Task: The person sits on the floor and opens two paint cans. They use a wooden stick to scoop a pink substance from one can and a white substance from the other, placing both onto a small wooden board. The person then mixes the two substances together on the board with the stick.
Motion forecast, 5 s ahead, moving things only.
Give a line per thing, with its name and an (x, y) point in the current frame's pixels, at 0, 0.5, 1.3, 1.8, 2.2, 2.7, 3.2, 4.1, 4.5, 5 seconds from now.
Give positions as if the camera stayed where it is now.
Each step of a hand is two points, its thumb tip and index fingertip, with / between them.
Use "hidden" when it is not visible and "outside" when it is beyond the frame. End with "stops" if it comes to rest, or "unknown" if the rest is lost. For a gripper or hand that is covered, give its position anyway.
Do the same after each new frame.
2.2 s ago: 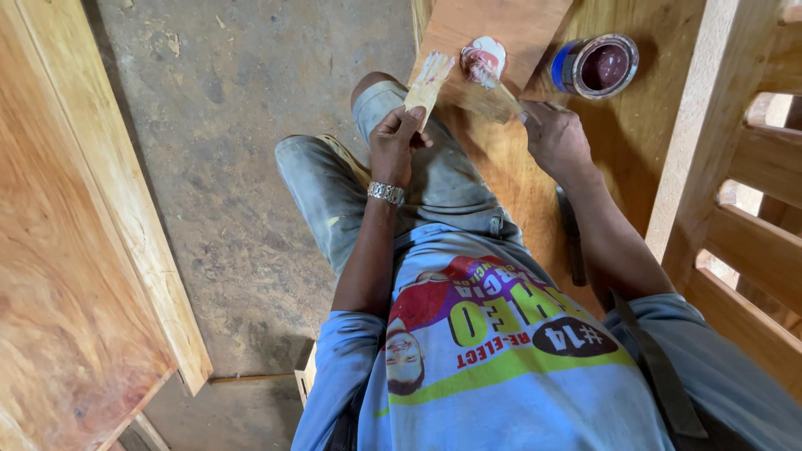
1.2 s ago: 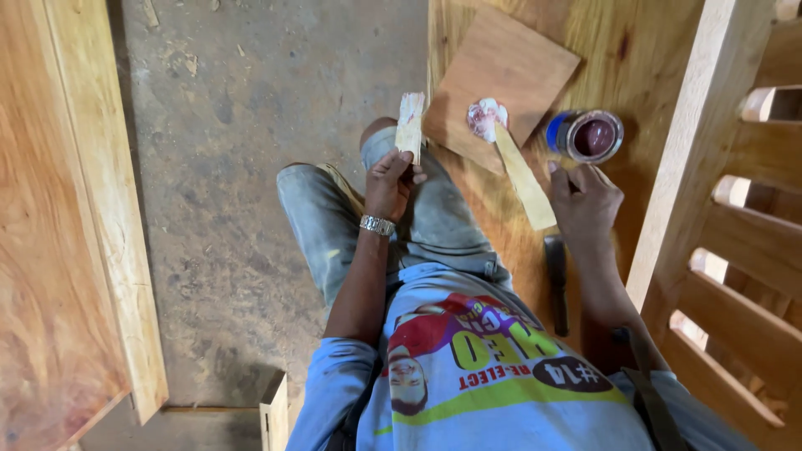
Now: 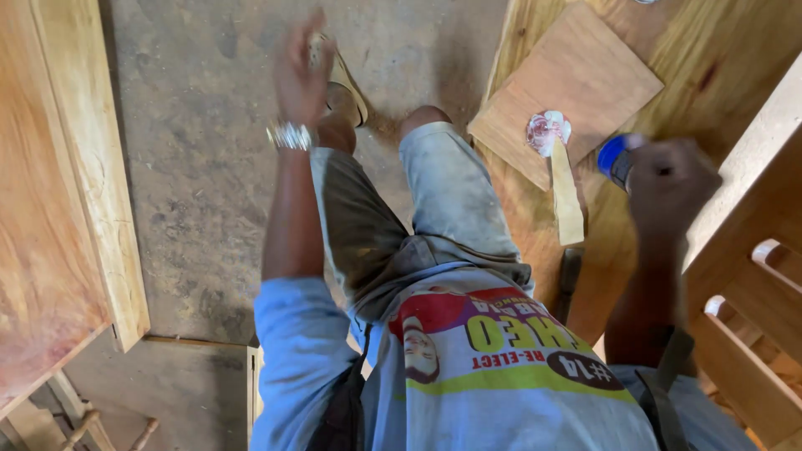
metal can lid with dark red underside: outside outside outside (757, 70) (675, 183) (654, 178) hidden hidden (653, 184) (653, 184)
left hand: (330, 44)/(316, 19) (352, 129)/(330, 99) (343, 127)/(325, 97) (345, 120)/(330, 93) (358, 123)/(350, 92) (357, 127)/(352, 100) (365, 123)/(362, 99) (373, 125)/(368, 113) (375, 128)/(372, 111) (368, 129)/(362, 108)
right hand: (652, 144)/(654, 155) outside outside outside (652, 202)/(702, 199) (630, 196)/(678, 194) (624, 160)/(680, 134) (609, 154)/(659, 127) (636, 44)/outside outside

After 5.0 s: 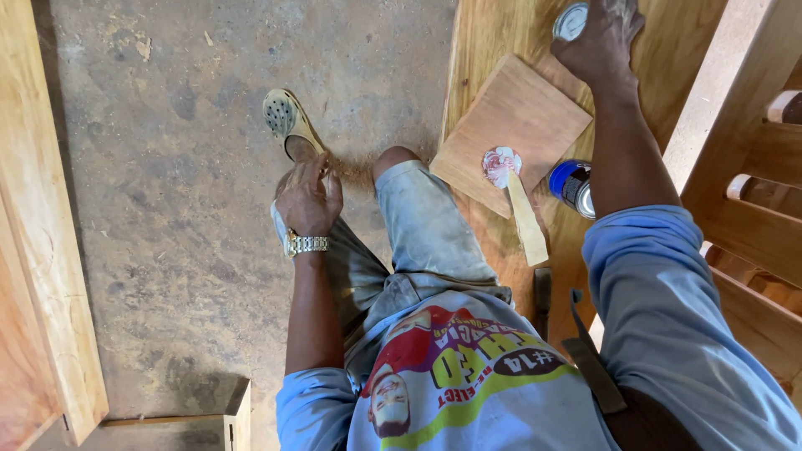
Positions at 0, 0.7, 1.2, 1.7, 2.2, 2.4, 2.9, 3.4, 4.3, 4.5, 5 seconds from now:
metal can lid with white underside: (571, 24) (519, 199) (514, 4) outside outside outside hidden hidden outside outside hidden
left hand: (332, 174)/(325, 155) (499, 197)/(509, 158) (516, 28)/outside outside outside outside outside outside outside (423, 121)/(408, 97) (452, 139)/(437, 122)
right hand: (565, 41)/outside (505, 228)/(525, 165) (630, 109)/(672, 77) (597, 131)/(642, 93) (592, 133)/(640, 91) (587, 134)/(638, 92) (589, 134)/(640, 91) (584, 137)/(640, 91) (582, 122)/(638, 75) (587, 104)/(639, 63) (555, 226)/(562, 213)

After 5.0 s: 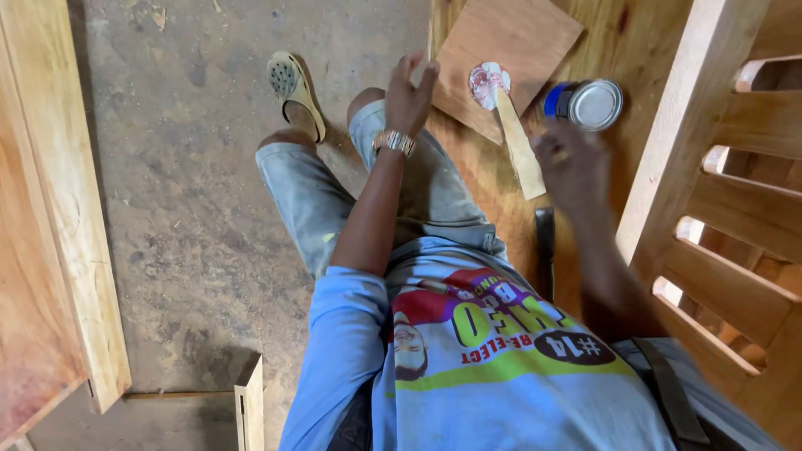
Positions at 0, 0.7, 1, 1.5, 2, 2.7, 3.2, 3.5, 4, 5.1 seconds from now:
long tapered wooden spatula: (519, 145) (525, 134) (496, 127) (399, 154) (465, 215) (433, 192) (425, 182) (437, 169) (425, 167) (430, 170)
small square wooden board: (504, 60) (509, 61) (456, 52) (320, 144) (352, 181) (353, 171) stops
left hand: (434, 65)/(421, 53) (475, 78)/(467, 59) (421, 101)/(422, 78) (344, 194)/(319, 163) (376, 223)/(343, 188) (373, 209)/(344, 178) stops
right hand: (539, 144)/(546, 130) (514, 146)/(532, 122) (485, 142)/(501, 114) (415, 167)/(401, 146) (451, 199)/(449, 193) (425, 206)/(405, 183) (426, 194)/(407, 175) (446, 186)/(427, 166) (424, 180)/(407, 159) (418, 172)/(413, 174)

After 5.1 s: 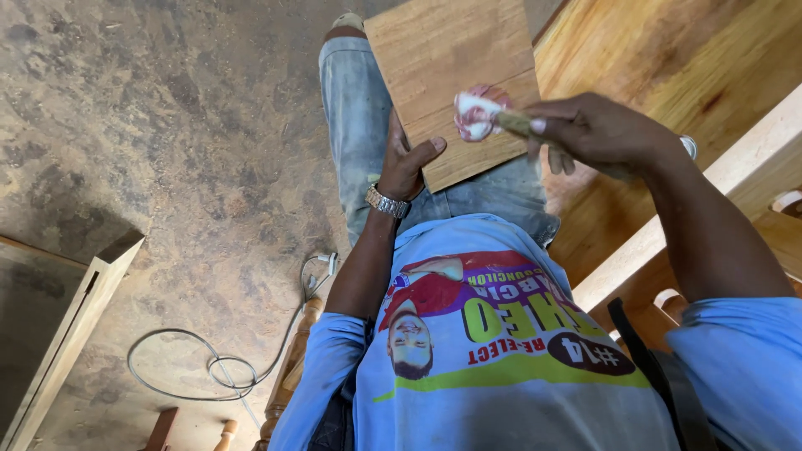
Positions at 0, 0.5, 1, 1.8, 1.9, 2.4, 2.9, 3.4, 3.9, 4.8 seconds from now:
long tapered wooden spatula: (541, 130) (546, 149) (557, 167) (550, 132) (553, 148) (560, 164) (543, 160) (545, 159) (547, 138) (560, 148)
right hand: (533, 125)/(511, 126) (522, 164)/(520, 133) (529, 171)/(514, 150) (554, 157)/(544, 132) (525, 160)/(514, 132) (532, 180)/(520, 151) (529, 179)/(517, 151) (539, 177)/(529, 149) (540, 153)/(528, 128) (520, 160)/(511, 131)

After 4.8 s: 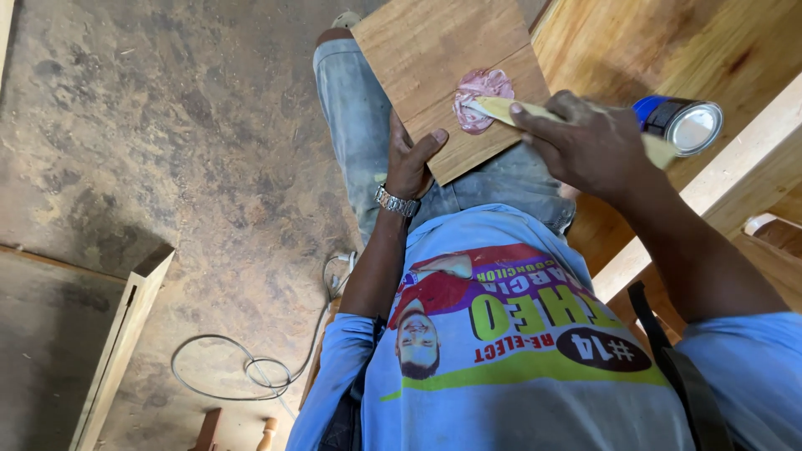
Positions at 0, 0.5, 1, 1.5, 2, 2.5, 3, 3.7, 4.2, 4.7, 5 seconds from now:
long tapered wooden spatula: (566, 128) (575, 106) (541, 139) (567, 148) (557, 153) (550, 159) (563, 121) (545, 145) (574, 144) (575, 134) (579, 133)
left hand: (441, 135)/(415, 93) (440, 133)/(416, 88) (442, 134)/(416, 90) (446, 137)/(416, 88) (441, 129)/(414, 86) (440, 129)/(415, 88) (440, 131)/(417, 90) (440, 131)/(416, 89) (440, 130)/(414, 90) (441, 131)/(415, 89) (417, 115)/(409, 92)
right hand: (525, 144)/(514, 114) (572, 115)/(563, 93) (523, 125)/(520, 134) (543, 127)/(529, 123) (523, 159)/(512, 132) (543, 176)/(521, 145) (534, 139)/(529, 104) (526, 163)/(515, 129) (533, 154)/(518, 127) (531, 142)/(524, 113) (555, 149)/(544, 117)

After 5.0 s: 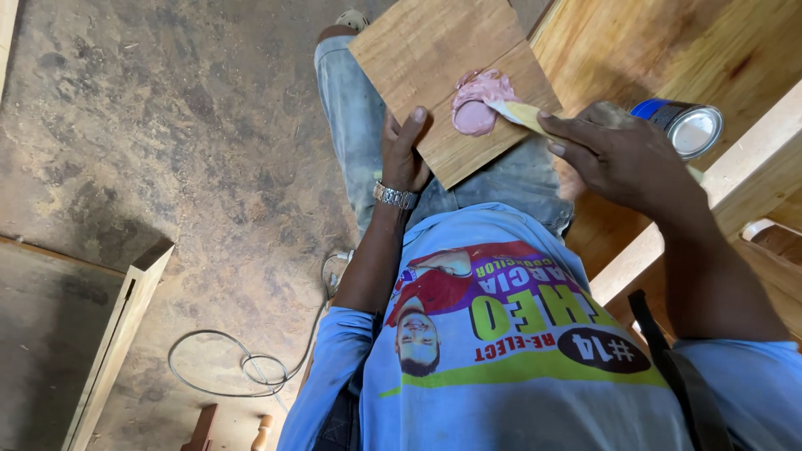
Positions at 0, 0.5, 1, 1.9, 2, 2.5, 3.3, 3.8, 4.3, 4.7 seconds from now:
long tapered wooden spatula: (576, 135) (557, 144) (559, 123) (536, 171) (547, 140) (581, 132) (546, 131) (567, 144) (534, 144) (544, 149)
right hand: (552, 151)/(542, 119) (558, 159)/(539, 127) (544, 111)/(538, 94) (529, 155)/(511, 135) (539, 143)/(525, 115) (542, 141)/(534, 112) (525, 147)/(513, 119) (546, 117)/(535, 112) (518, 156)/(515, 121) (519, 160)/(505, 126)

